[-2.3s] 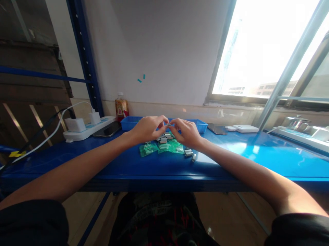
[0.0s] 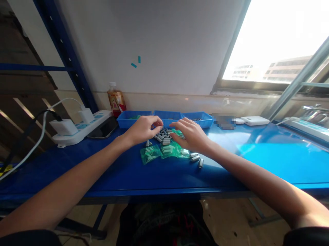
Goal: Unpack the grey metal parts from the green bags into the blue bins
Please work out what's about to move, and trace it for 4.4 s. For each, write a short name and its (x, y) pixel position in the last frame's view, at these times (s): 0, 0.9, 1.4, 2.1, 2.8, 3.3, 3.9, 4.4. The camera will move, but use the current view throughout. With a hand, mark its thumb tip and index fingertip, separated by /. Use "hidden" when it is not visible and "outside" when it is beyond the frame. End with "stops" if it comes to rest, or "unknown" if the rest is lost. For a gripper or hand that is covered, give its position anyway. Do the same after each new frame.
grey metal cylinder: (169, 131) (167, 128) (165, 125) (163, 129) (164, 126) (165, 126) hidden hidden
left hand: (161, 128)/(162, 127) (169, 128)/(165, 129) (164, 129)/(165, 122) (162, 130)/(162, 133) (162, 130)/(164, 129) (165, 123)/(167, 128) (147, 132)/(147, 132) (163, 134)/(164, 139)
right hand: (171, 135)/(170, 129) (170, 133)/(167, 132) (165, 125)/(165, 129) (165, 133)/(163, 130) (167, 127)/(167, 131) (168, 128)/(165, 128) (177, 120)/(181, 124) (163, 137)/(162, 137)

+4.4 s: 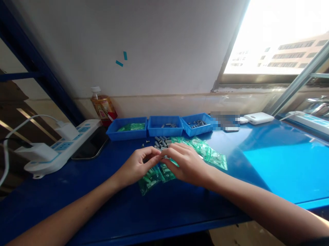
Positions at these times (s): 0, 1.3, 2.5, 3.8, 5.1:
grey metal cylinder: (164, 154) (162, 156) (164, 160) (162, 159) (162, 162)
small silver screw: hidden (136, 140) (130, 144) (159, 160) hidden
left hand: (162, 157)/(164, 159) (156, 159)/(160, 162) (129, 144)/(132, 145) (159, 166)/(159, 163) (158, 165)/(162, 167)
right hand: (163, 161)/(162, 159) (165, 156)/(165, 156) (165, 168)/(164, 161) (163, 162)/(162, 161) (164, 164)/(162, 164)

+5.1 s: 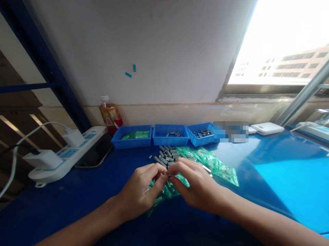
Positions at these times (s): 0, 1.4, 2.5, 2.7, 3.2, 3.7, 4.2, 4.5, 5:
grey metal cylinder: (169, 175) (168, 172) (199, 136) hidden hidden hidden hidden hidden hidden
small silver screw: (150, 156) (150, 156) (150, 156) (148, 158) (152, 159) (164, 167) (165, 170) stops
left hand: (165, 177)/(169, 179) (165, 178)/(167, 172) (146, 158)/(151, 149) (146, 159)/(151, 157) (153, 161)/(154, 156) (164, 168)/(165, 157) (166, 177)/(168, 168) (165, 177)/(167, 171) (166, 172)/(167, 174)
right hand: (171, 177)/(169, 177) (171, 174)/(170, 176) (198, 134)/(200, 135) (188, 143)/(188, 143) (171, 172)/(169, 169) (172, 173)/(167, 165) (171, 173)/(170, 173) (170, 173)/(170, 175) (170, 174)/(167, 172)

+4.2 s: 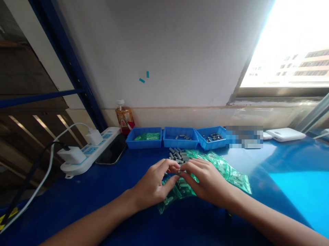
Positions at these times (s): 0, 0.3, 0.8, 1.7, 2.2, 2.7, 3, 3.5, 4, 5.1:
left hand: (177, 177)/(180, 169) (176, 178)/(178, 172) (178, 173)/(178, 174) (178, 174)/(179, 174) (179, 179)/(179, 174) (178, 175)/(179, 176) (177, 174)/(176, 182) (178, 179)/(178, 173) (179, 174)/(180, 176) (167, 167)/(169, 164)
right hand: (182, 174)/(181, 174) (182, 174)/(181, 176) (181, 174)/(179, 173) (181, 177)/(179, 175) (182, 175)/(184, 180) (183, 176)/(181, 177) (180, 179)/(179, 179) (181, 174)/(182, 178) (180, 181)/(179, 176) (209, 137)/(208, 134)

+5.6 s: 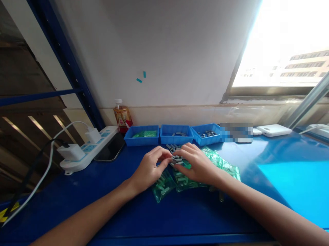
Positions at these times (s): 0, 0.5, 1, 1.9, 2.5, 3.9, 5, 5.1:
left hand: (171, 158)/(172, 159) (171, 164)/(174, 158) (172, 162)/(171, 165) (171, 162)/(170, 169) (170, 160)/(172, 161) stops
right hand: (175, 166)/(174, 158) (177, 161)/(178, 164) (176, 166)/(175, 162) (175, 165)/(174, 164) (175, 166)/(174, 159) (176, 165)/(175, 160) (182, 157)/(182, 162) (178, 161)/(177, 161)

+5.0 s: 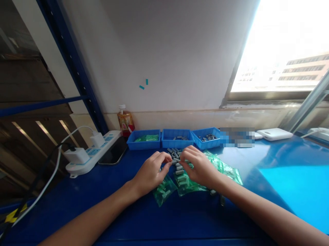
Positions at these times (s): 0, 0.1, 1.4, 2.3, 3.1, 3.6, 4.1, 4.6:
right hand: (183, 160)/(182, 165) (179, 164)/(178, 165) (176, 165)/(178, 169) (178, 162)/(178, 163) (176, 164)/(177, 163) (177, 165)/(177, 164) (177, 166)/(175, 162) (177, 165)/(178, 161)

